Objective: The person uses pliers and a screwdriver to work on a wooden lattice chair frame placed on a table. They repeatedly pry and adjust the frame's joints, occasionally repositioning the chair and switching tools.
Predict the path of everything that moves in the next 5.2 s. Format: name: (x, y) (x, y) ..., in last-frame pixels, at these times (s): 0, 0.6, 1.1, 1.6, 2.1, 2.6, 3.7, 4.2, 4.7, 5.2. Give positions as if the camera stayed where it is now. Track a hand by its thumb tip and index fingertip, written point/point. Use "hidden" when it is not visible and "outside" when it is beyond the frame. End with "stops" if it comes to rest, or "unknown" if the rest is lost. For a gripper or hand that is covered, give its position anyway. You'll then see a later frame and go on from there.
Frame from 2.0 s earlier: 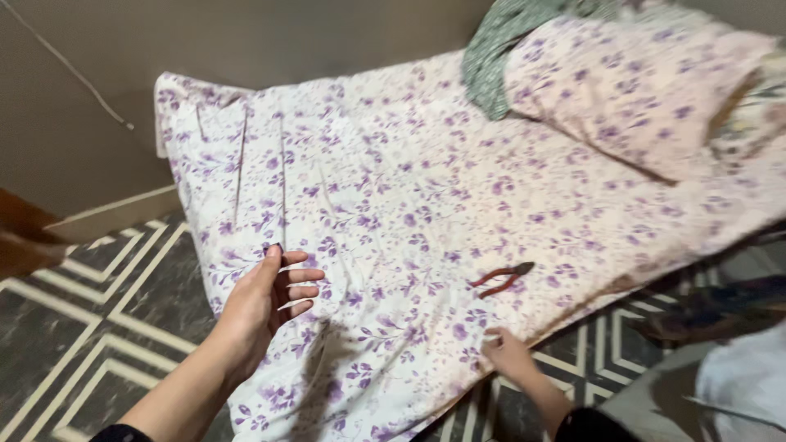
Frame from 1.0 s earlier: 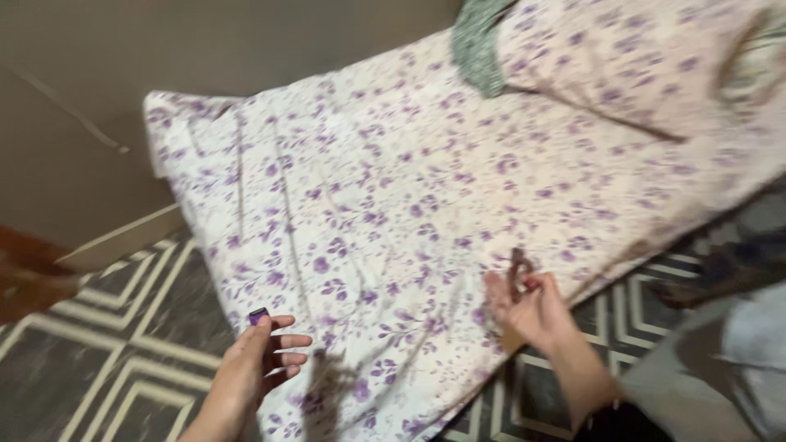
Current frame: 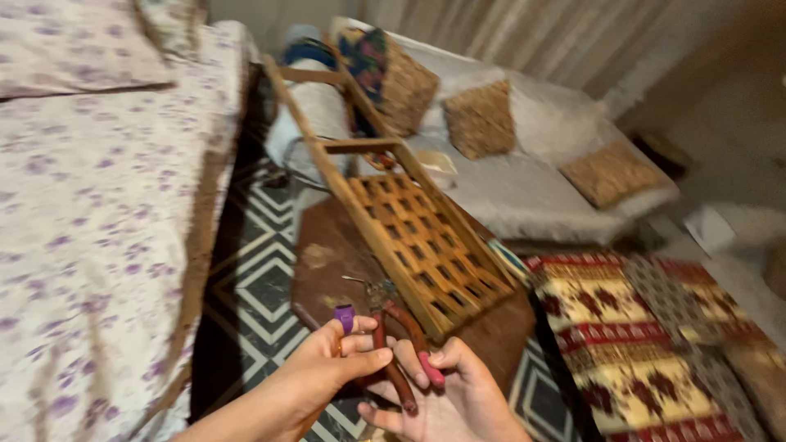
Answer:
red-handled pliers: (395, 334) (579, 324) (579, 306) (562, 291) (565, 300) (541, 310) (508, 307) (522, 302) (540, 300) (543, 301)
small metal nut: hidden (350, 326) (350, 326) (350, 326) (350, 326) (350, 326) (350, 326) (350, 326) (350, 326) (387, 343)
left hand: (380, 350)/(377, 335) (529, 357)/(516, 329) (503, 326)/(493, 310) (458, 314)/(447, 303) (460, 349)/(443, 339) (474, 378)/(455, 368) (443, 390)/(422, 382) (348, 368)/(340, 361) (334, 333)/(319, 330) (362, 348)/(357, 345)
right hand: (430, 353)/(434, 382) (589, 329)/(612, 368) (571, 311)/(588, 331) (556, 300)/(547, 307) (545, 303)/(559, 313) (512, 327)/(517, 338) (494, 325)/(494, 325) (512, 314)/(515, 319) (530, 319)/(540, 320) (536, 319)/(541, 319)

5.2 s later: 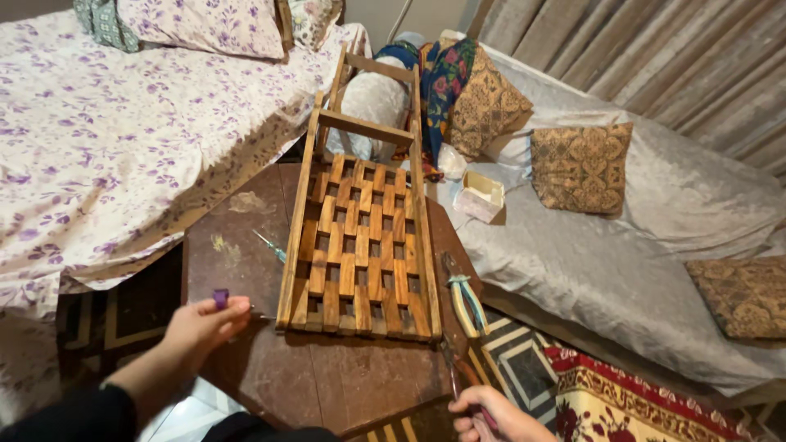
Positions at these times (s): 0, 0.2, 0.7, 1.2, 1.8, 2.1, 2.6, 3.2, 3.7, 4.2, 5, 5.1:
small metal nut: (250, 309) (257, 320) (265, 315) (265, 311) (271, 309) stops
left hand: (240, 305)/(244, 303) (242, 325)/(251, 320) (253, 314)/(261, 313) (256, 309)/(259, 305) (261, 308)/(267, 300) (264, 303)/(267, 307) (271, 296)/(269, 312) (266, 305)/(270, 299) stops

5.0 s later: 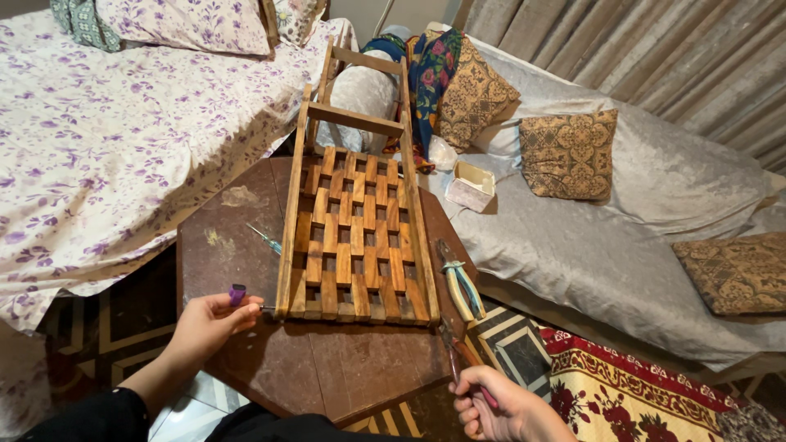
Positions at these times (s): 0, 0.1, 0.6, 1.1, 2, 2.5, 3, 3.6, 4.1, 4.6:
left hand: (253, 309)/(260, 304) (254, 307)/(260, 304) (253, 305)/(258, 304) (254, 304)/(258, 304) (260, 298)/(259, 315) (257, 303)/(267, 302) (255, 311)/(262, 301) (256, 310)/(262, 307) (259, 298)/(261, 318) (264, 293)/(264, 321)

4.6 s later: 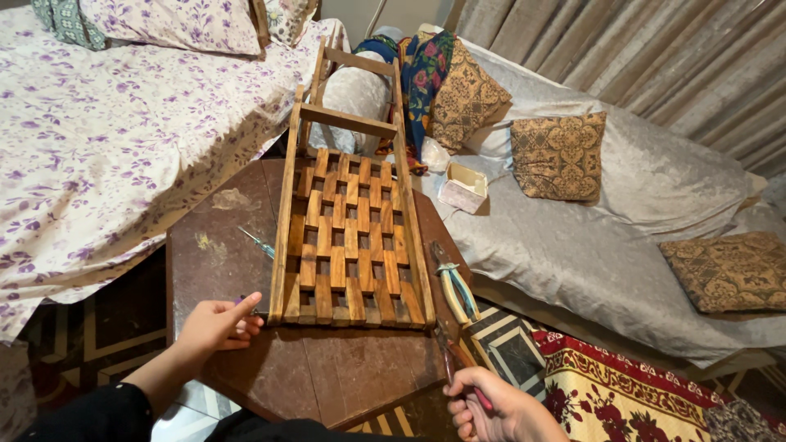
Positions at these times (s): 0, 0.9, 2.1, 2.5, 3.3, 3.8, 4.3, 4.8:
red-handled pliers: (452, 360) (452, 363) (441, 367) (418, 376) (423, 392) (436, 381) (433, 386) (433, 379)
wooden lattice chair frame: (349, 206) (349, 206) (344, 211) (333, 208) (330, 211) (345, 212) stops
small metal nut: (255, 312) (250, 318) (252, 318) (244, 314) (237, 315) (233, 317) (227, 319) (225, 312)
left hand: (255, 297)/(256, 326) (199, 312)/(220, 322) (244, 314)/(248, 310) (237, 309)/(240, 307) (223, 308)/(230, 305) (221, 311)/(228, 308) (216, 315)/(223, 307) (215, 309)/(223, 303)
right hand: (453, 390)/(460, 395) (463, 407)/(455, 396) (440, 396)/(448, 403) (412, 405)/(413, 415) (414, 419)/(405, 423) (438, 423)/(419, 416) (442, 418)/(427, 413) (434, 409)/(414, 407)

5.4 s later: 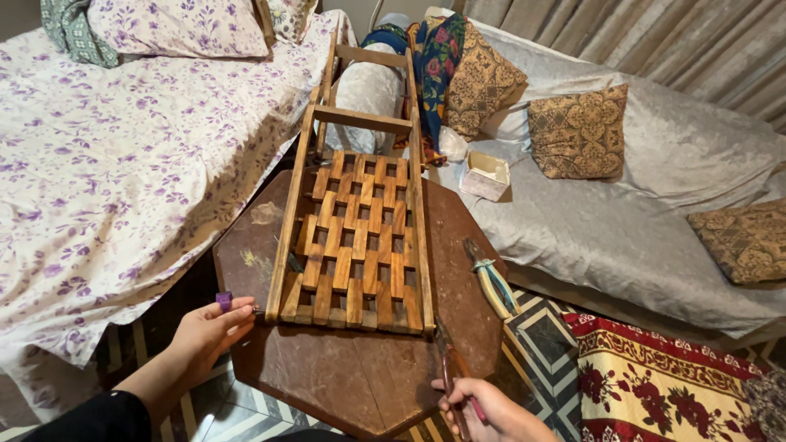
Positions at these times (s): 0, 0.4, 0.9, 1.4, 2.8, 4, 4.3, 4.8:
left hand: (245, 309)/(252, 304) (245, 306)/(251, 307) (248, 308)/(253, 296) (248, 305)/(252, 308) (250, 312)/(257, 304) (246, 309)/(252, 287) (249, 309)/(250, 319) (247, 301)/(253, 316)

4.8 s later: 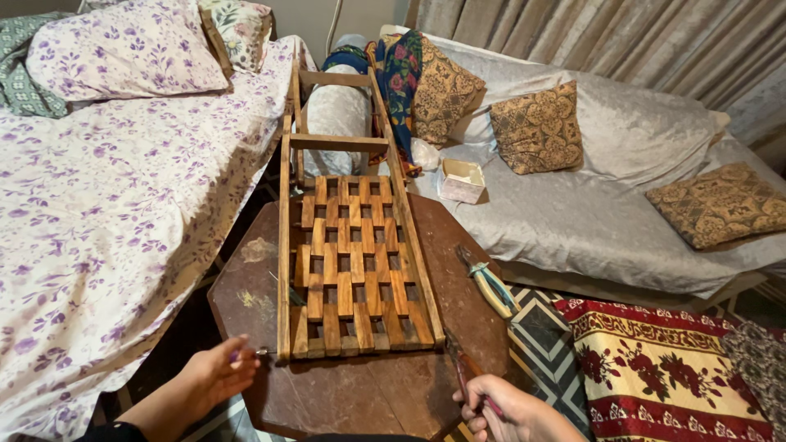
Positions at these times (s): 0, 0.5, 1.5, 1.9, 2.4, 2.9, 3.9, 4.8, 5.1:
left hand: (250, 340)/(257, 355) (260, 350)/(264, 355) (262, 348)/(266, 354) (263, 356)/(270, 348) (264, 344)/(265, 353) (265, 350)/(264, 361) (261, 341)/(264, 351) (267, 361)/(266, 352) (259, 343)/(266, 359)

